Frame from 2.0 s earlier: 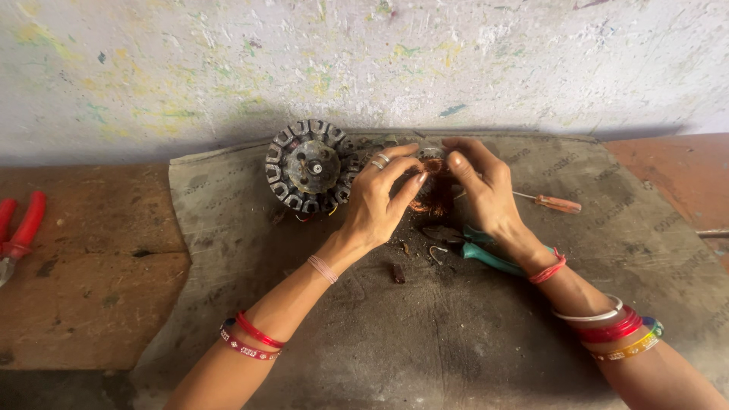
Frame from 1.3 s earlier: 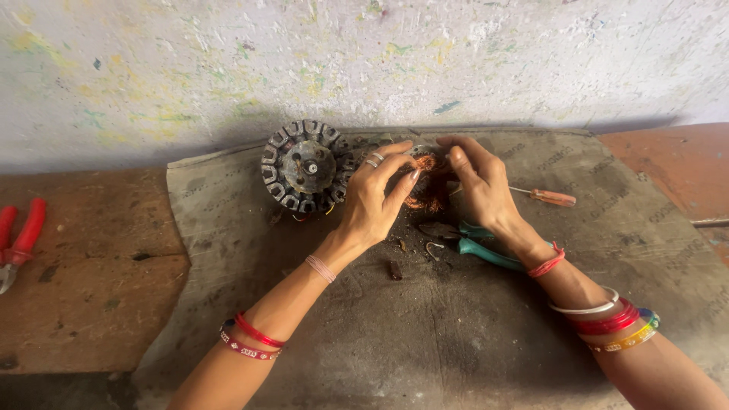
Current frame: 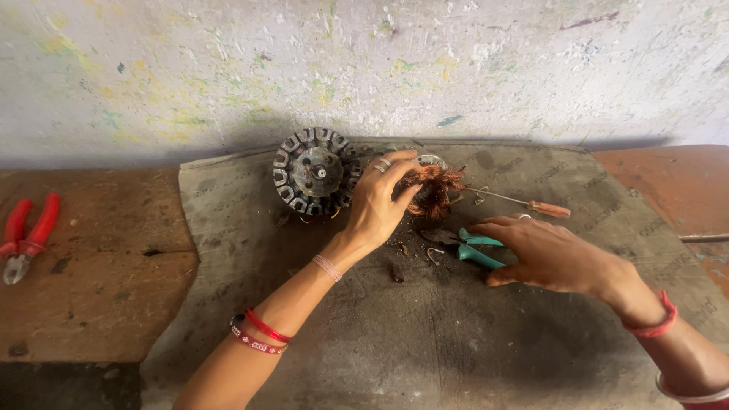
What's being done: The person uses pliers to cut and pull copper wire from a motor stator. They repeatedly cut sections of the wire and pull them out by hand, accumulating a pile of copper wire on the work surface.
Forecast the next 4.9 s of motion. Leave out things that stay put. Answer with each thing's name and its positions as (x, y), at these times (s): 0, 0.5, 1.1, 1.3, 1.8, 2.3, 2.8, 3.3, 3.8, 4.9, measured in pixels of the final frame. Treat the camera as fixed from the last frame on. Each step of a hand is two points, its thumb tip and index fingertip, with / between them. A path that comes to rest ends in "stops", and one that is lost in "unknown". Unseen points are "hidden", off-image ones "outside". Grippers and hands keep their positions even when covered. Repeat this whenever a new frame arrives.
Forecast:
small motor stator with copper windings: (429, 187) (426, 185) (420, 177) (405, 159) (404, 165) (405, 163) (410, 157) (416, 157) (419, 178) (425, 182)
teal-handled cutting pliers: (465, 244) (471, 247) (485, 209) (473, 227) (456, 212) (455, 213) (455, 213) (457, 212) (479, 206) (470, 240)
left hand: (419, 188)/(418, 172) (424, 197)/(406, 153) (415, 198)/(401, 149) (405, 182)/(385, 134) (406, 185)/(395, 145) (407, 184)/(397, 140) (406, 180)/(389, 130) (418, 184)/(401, 133) (418, 192)/(397, 147) (415, 176)/(415, 172)
right hand: (481, 280)/(456, 225) (525, 273)/(485, 221) (488, 228)/(503, 237) (478, 230)/(487, 252) (455, 217)/(467, 240) (447, 219)/(462, 243) (441, 259)/(452, 250) (435, 247)/(454, 240) (476, 222)/(494, 222) (425, 181)/(430, 158)

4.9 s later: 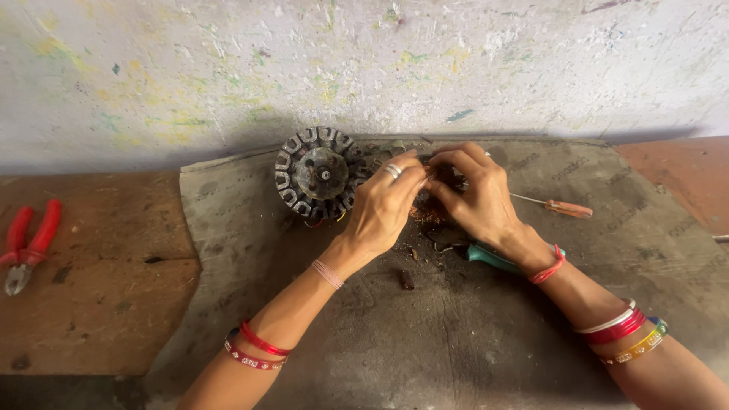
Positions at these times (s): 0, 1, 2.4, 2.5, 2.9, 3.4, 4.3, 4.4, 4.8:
left hand: (419, 180)/(420, 176) (418, 173)/(411, 151) (412, 165)/(413, 160) (424, 166)/(420, 150) (425, 171)/(416, 149) (428, 171)/(419, 153) (420, 168)/(415, 150) (423, 167)/(416, 150) (430, 168)/(418, 152)
right hand: (430, 186)/(435, 161) (431, 186)/(444, 148) (428, 185)/(441, 141) (433, 187)/(443, 142) (435, 185)/(447, 145) (442, 181)/(456, 152) (428, 183)/(455, 139) (430, 181)/(455, 141) (441, 171)/(460, 145)

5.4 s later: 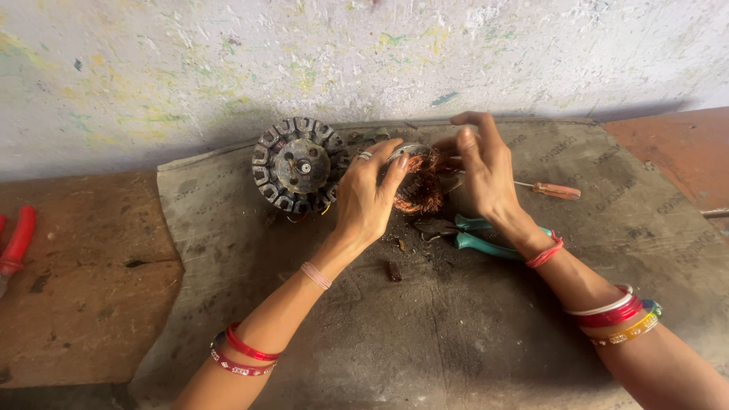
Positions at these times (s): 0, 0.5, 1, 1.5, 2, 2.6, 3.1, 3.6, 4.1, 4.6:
teal-handled cutting pliers: (462, 232) (462, 232) (462, 232) (462, 232) (462, 232) (462, 232) (462, 232) (462, 232) (459, 233) (478, 221)
left hand: (402, 159)/(396, 142) (413, 162)/(399, 142) (404, 162)/(396, 137) (414, 166)/(398, 140) (438, 189)/(406, 152) (438, 207)/(423, 142) (422, 197)/(414, 145) (417, 185)/(410, 167) (419, 202)/(397, 135) (412, 189)/(396, 145)
right hand: (459, 130)/(455, 121) (426, 154)/(439, 129) (446, 138)/(448, 115) (417, 174)/(441, 117) (440, 176)/(449, 129) (443, 177)/(448, 164) (426, 195)/(430, 136) (472, 226)/(457, 203) (508, 262)/(483, 211) (495, 235)/(523, 241)

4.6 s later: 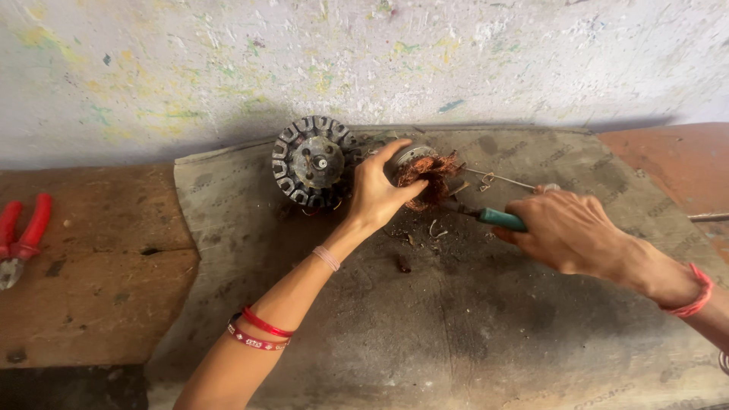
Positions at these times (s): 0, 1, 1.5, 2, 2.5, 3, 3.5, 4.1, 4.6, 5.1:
small motor stator with copper windings: (419, 173) (408, 158) (408, 157) (410, 158) (423, 163) (422, 174) (426, 179) (431, 174) (437, 173) (437, 172)
teal-handled cutting pliers: (487, 215) (457, 197) (454, 199) (455, 205) (456, 209) (476, 204) (467, 222) stops
left hand: (424, 185)/(410, 142) (413, 174)/(398, 123) (413, 175)/(398, 125) (420, 170)/(402, 122) (420, 179)/(417, 127) (422, 188)/(420, 145) (418, 176)/(414, 161) (422, 173)/(421, 162) (424, 172)/(425, 163) (423, 173)/(425, 172)
right hand: (503, 229)/(529, 235) (461, 209)/(471, 235) (456, 215)/(471, 237) (446, 228)/(450, 238) (433, 243)/(449, 241) (477, 217)/(499, 199) (454, 209)/(468, 184) (435, 178)/(436, 138) (437, 175)/(438, 141) (433, 177)/(441, 141)

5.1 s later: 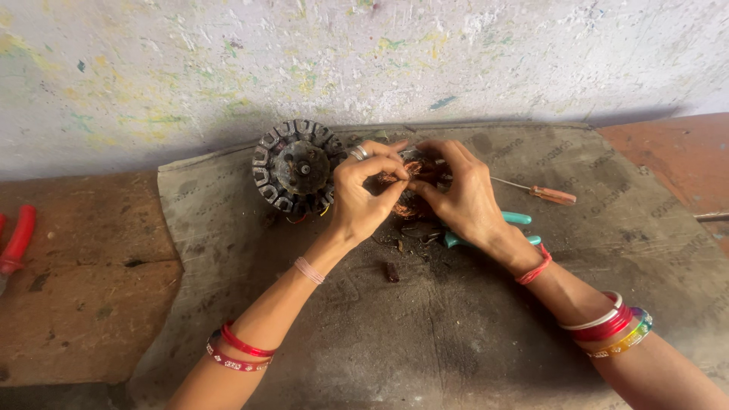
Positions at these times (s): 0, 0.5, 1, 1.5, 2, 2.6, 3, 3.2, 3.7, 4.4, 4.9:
small motor stator with copper windings: (418, 180) (407, 178) (407, 182) (414, 181) (413, 181) (399, 168) (392, 160) (396, 163) (394, 162) (398, 162) (416, 173)
teal-handled cutting pliers: (453, 233) (453, 233) (453, 233) (453, 233) (458, 230) (469, 201) (453, 209) (449, 207) (445, 204) (441, 212) (453, 210)
left hand: (405, 181)/(406, 180) (408, 192)/(396, 122) (410, 186)/(411, 154) (403, 177)/(404, 165) (418, 199)/(406, 143) (406, 180)/(390, 135) (405, 179)/(380, 125) (406, 180)/(383, 127) (400, 181)/(380, 126) (399, 185)/(390, 130) (417, 194)/(410, 148)
right hand: (415, 185)/(421, 148) (418, 185)/(417, 158) (432, 156)/(428, 155) (468, 270)/(449, 216) (508, 245)/(492, 215) (480, 220)/(477, 241) (464, 230)/(467, 253) (460, 229)/(464, 253) (457, 222)/(458, 247) (453, 226)/(434, 237) (485, 219)/(453, 261)

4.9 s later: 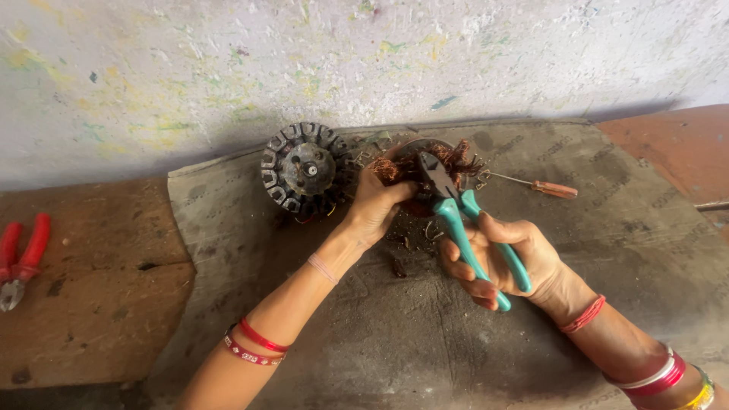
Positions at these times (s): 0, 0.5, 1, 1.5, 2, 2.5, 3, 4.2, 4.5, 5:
small motor stator with copper windings: (419, 172) (398, 163) (397, 165) (390, 160) (389, 159) (390, 160) (393, 161) (397, 172) (399, 171) (404, 168)
teal-handled cutting pliers: (457, 205) (477, 173) (449, 192) (440, 196) (442, 203) (439, 208) (446, 214) (483, 187) (468, 216) (461, 225)
left hand: (420, 192)/(412, 148) (395, 180)/(389, 136) (392, 180)/(383, 135) (393, 177)/(377, 127) (378, 174)/(384, 130) (364, 165)/(398, 137) (380, 162)/(409, 143) (404, 188)/(395, 139) (391, 183)/(395, 138) (380, 173)/(404, 142)
right hand: (488, 213)/(458, 255) (485, 197)/(455, 190) (462, 206)/(450, 215) (450, 210)/(453, 224) (447, 218)/(454, 239) (445, 222)/(457, 242) (461, 255)/(458, 245) (478, 207)/(474, 223) (469, 236)/(468, 255) (462, 241)/(474, 264)

